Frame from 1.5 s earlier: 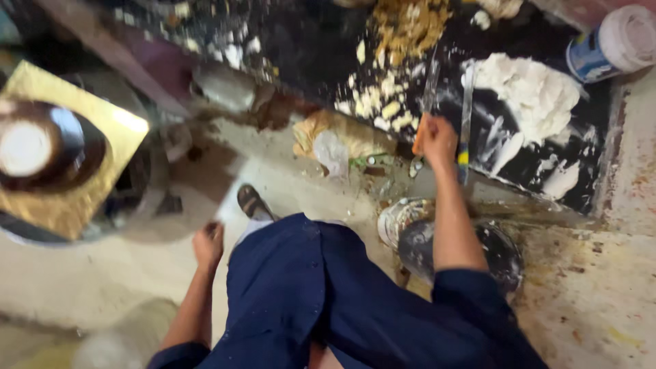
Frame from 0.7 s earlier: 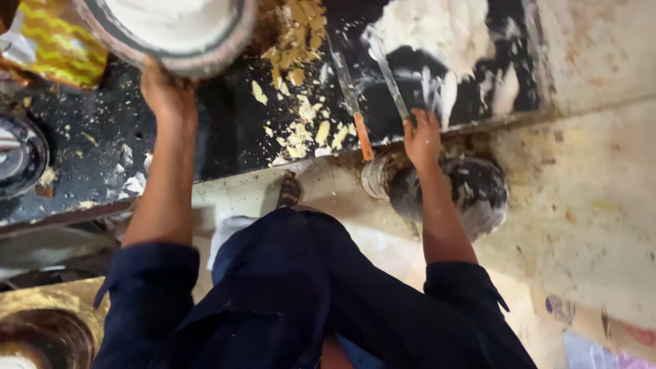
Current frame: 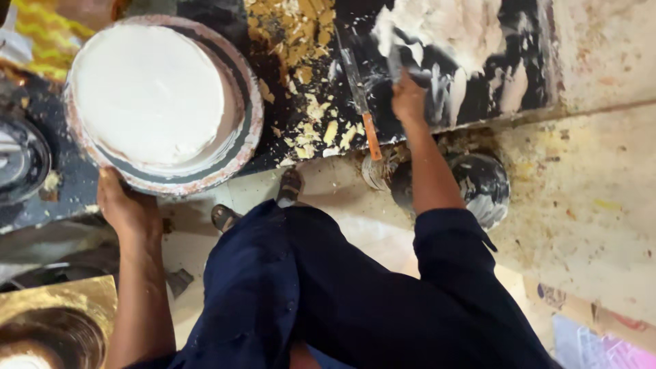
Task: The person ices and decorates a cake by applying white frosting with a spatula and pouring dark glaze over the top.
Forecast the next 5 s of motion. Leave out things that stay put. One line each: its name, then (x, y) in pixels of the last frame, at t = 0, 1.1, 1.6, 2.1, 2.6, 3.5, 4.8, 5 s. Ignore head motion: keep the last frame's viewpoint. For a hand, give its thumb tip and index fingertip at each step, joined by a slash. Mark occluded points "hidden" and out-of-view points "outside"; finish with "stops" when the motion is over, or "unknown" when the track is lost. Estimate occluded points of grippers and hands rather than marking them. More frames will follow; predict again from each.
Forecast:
turntable with white frosted cake: (162, 105) (144, 112) (142, 119) (137, 116) (145, 119) (161, 119) (170, 101) (176, 120)
icing spatula with blue and yellow handle: (398, 74) (469, 118) (467, 123) (500, 101) (486, 88) (475, 117) (437, 134) (431, 127)
left hand: (102, 172)/(114, 152) (96, 198)/(109, 168) (85, 200)/(96, 163) (80, 200)/(90, 157) (90, 200)/(104, 160) (100, 198)/(114, 159) (120, 192)/(141, 144) (143, 183)/(168, 157)
right hand: (395, 82)/(399, 61) (463, 136)/(463, 115) (456, 136)/(452, 133) (486, 129)/(496, 105) (482, 88)/(489, 75) (475, 139)/(476, 124) (445, 148)/(444, 137) (456, 146)/(448, 140)

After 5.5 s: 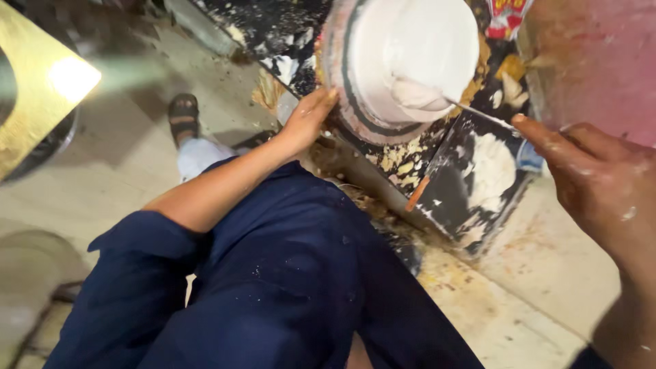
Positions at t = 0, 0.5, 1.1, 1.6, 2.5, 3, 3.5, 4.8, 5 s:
turntable with white frosted cake: (400, 62) (421, 68) (423, 68) (422, 69) (427, 74) (428, 71) stops
icing spatula with blue and yellow handle: (497, 121) (484, 76) (500, 106) (489, 93) (490, 70) (497, 74) (502, 95) (495, 93) (485, 94)
left hand: (329, 93)/(340, 95) (356, 108)/(367, 110) (351, 92)/(364, 86) (344, 95)/(363, 102) (353, 99)/(366, 101) (352, 101)/(365, 105) (341, 74)/(366, 86) (351, 62)/(363, 81) (318, 21)/(356, 26)
right hand: (544, 151)/(521, 120) (513, 92)/(451, 67) (498, 133)/(456, 103) (493, 115)/(447, 89) (511, 93)/(462, 70) (523, 93)/(467, 73) (515, 111)/(464, 88) (504, 110)/(457, 85) (496, 112)/(456, 82)

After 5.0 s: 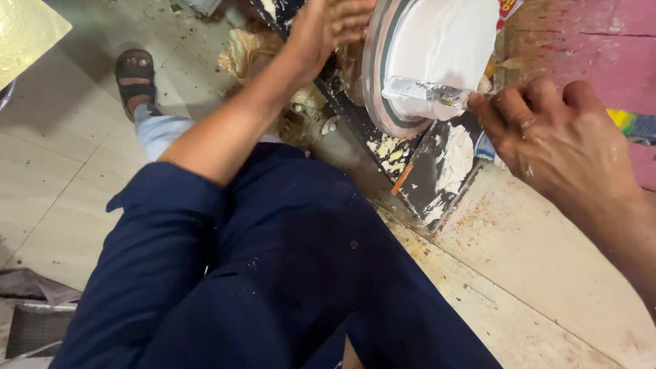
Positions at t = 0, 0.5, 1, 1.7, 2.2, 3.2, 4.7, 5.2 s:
turntable with white frosted cake: (430, 56) (429, 61) (426, 59) (390, 69) outside outside outside (448, 1)
long serrated knife with orange handle: (412, 162) (412, 162) (412, 162) (412, 162) (412, 162) (452, 157) (514, 75) outside
icing spatula with blue and yellow handle: (507, 106) (507, 105) (507, 107) (467, 235) (402, 215) (421, 174) stops
left hand: outside outside outside (308, 38)/(324, 49) (288, 10)/(305, 21) (296, 33)/(305, 36) (364, 60)/(361, 43) (383, 49)/(380, 48)
right hand: (514, 125)/(480, 87) (517, 125)/(482, 86) (523, 123)/(481, 86) (479, 244)/(463, 223) (409, 220)/(410, 223) (405, 165)/(417, 161) (505, 110)/(509, 71) (555, 34)/outside

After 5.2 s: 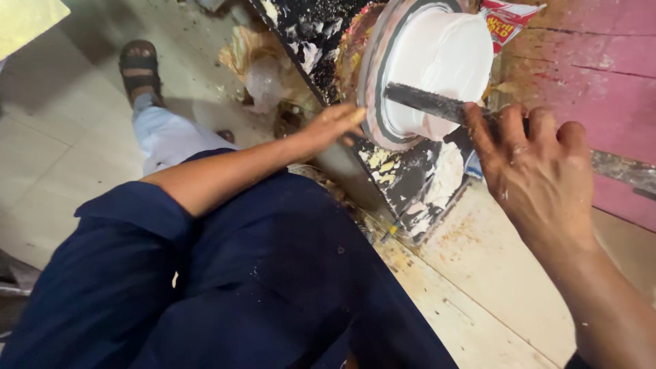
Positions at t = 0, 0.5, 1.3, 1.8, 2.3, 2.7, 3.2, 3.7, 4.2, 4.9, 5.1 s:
turntable with white frosted cake: (425, 72) (427, 75) (419, 75) (423, 74) (425, 78) (426, 77) (429, 79) (414, 91) (399, 103) (430, 78) (430, 78)
long serrated knife with orange handle: (512, 128) (498, 122) (486, 117) (481, 115) (480, 119) (480, 122) (478, 122) (480, 146) (464, 260) (417, 234) (379, 222)
left hand: (360, 112)/(361, 104) (357, 58)/(364, 87) (329, 27)/(366, 32) (328, 21)/(365, 29) (347, 51)/(369, 71) (343, 45)/(369, 62) (351, 63)/(374, 72) unknown
right hand: (504, 146)/(472, 102) (507, 145)/(472, 104) (504, 142)/(472, 105) (513, 140)/(477, 105) (505, 140)/(474, 106) (517, 157)/(478, 114) (517, 152)/(480, 113) (511, 178)/(478, 137) (453, 261)/(456, 250) (374, 230)/(395, 225) (342, 220)/(360, 215)

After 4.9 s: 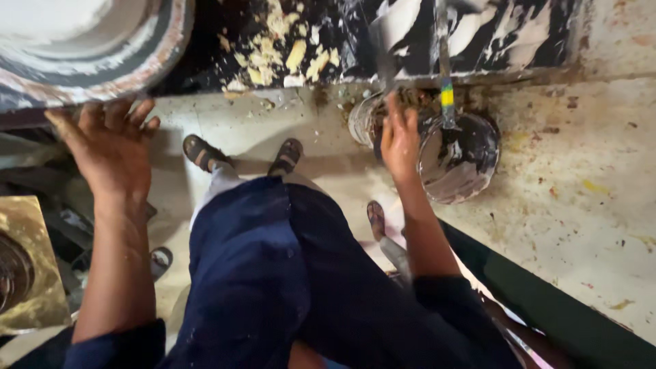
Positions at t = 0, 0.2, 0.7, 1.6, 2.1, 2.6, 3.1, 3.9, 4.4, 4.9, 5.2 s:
turntable with white frosted cake: (77, 36) (77, 36) (77, 36) (103, 27) (73, 23) (37, 19) outside outside outside outside outside
long serrated knife with orange handle: (391, 92) (372, 116) (247, 126) (249, 44) (247, 55) (237, 68) (349, 91) (226, 120) outside outside outside
left hand: (51, 122)/(108, 103) (114, 113)/(154, 89) (226, 152)/(219, 144) (186, 121)/(206, 115) (122, 103)/(157, 99) (96, 105)/(130, 96) (108, 95)/(142, 92) (137, 128)/(144, 130) (144, 58)/(173, 46) (78, 28)/(124, 11) (41, 33)/(89, 3)
right hand: (386, 125)/(390, 100) (365, 144)/(372, 123) (268, 146)/(255, 132) (243, 44)/outside (235, 50)/(229, 4) (232, 70)/(229, 27) (344, 114)/(351, 87) (242, 131)/(215, 101) outside outside outside

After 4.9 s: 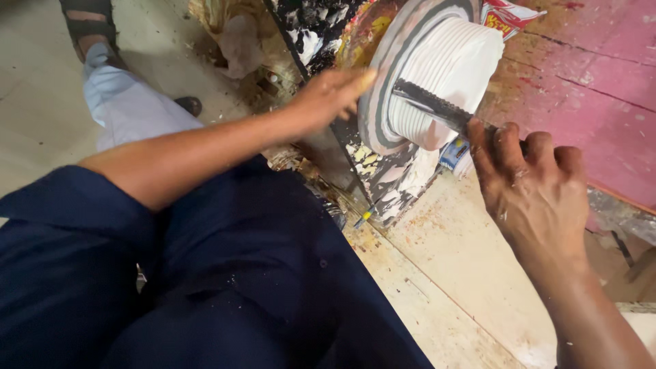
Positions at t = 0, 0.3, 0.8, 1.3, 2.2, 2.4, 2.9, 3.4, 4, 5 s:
turntable with white frosted cake: (433, 76) (430, 76) (430, 75) (434, 72) (401, 105) (395, 112) outside outside outside (369, 51)
long serrated knife with orange handle: (507, 144) (501, 147) (499, 145) (501, 143) (502, 183) (466, 258) (377, 219) (331, 202) (373, 180) hidden
left hand: (371, 79)/(373, 75) (361, 56)/(370, 43) (358, 43)/(372, 41) (373, 63)/(374, 58) unknown
right hand: (499, 163)/(479, 117) (490, 164)/(474, 122) (490, 165)/(472, 123) (489, 166)/(471, 123) (487, 199)/(474, 165) (445, 248)/(430, 226) (363, 219)/(382, 217) (313, 216)/(338, 204) (350, 200)/(369, 181) (443, 165)/(474, 152)

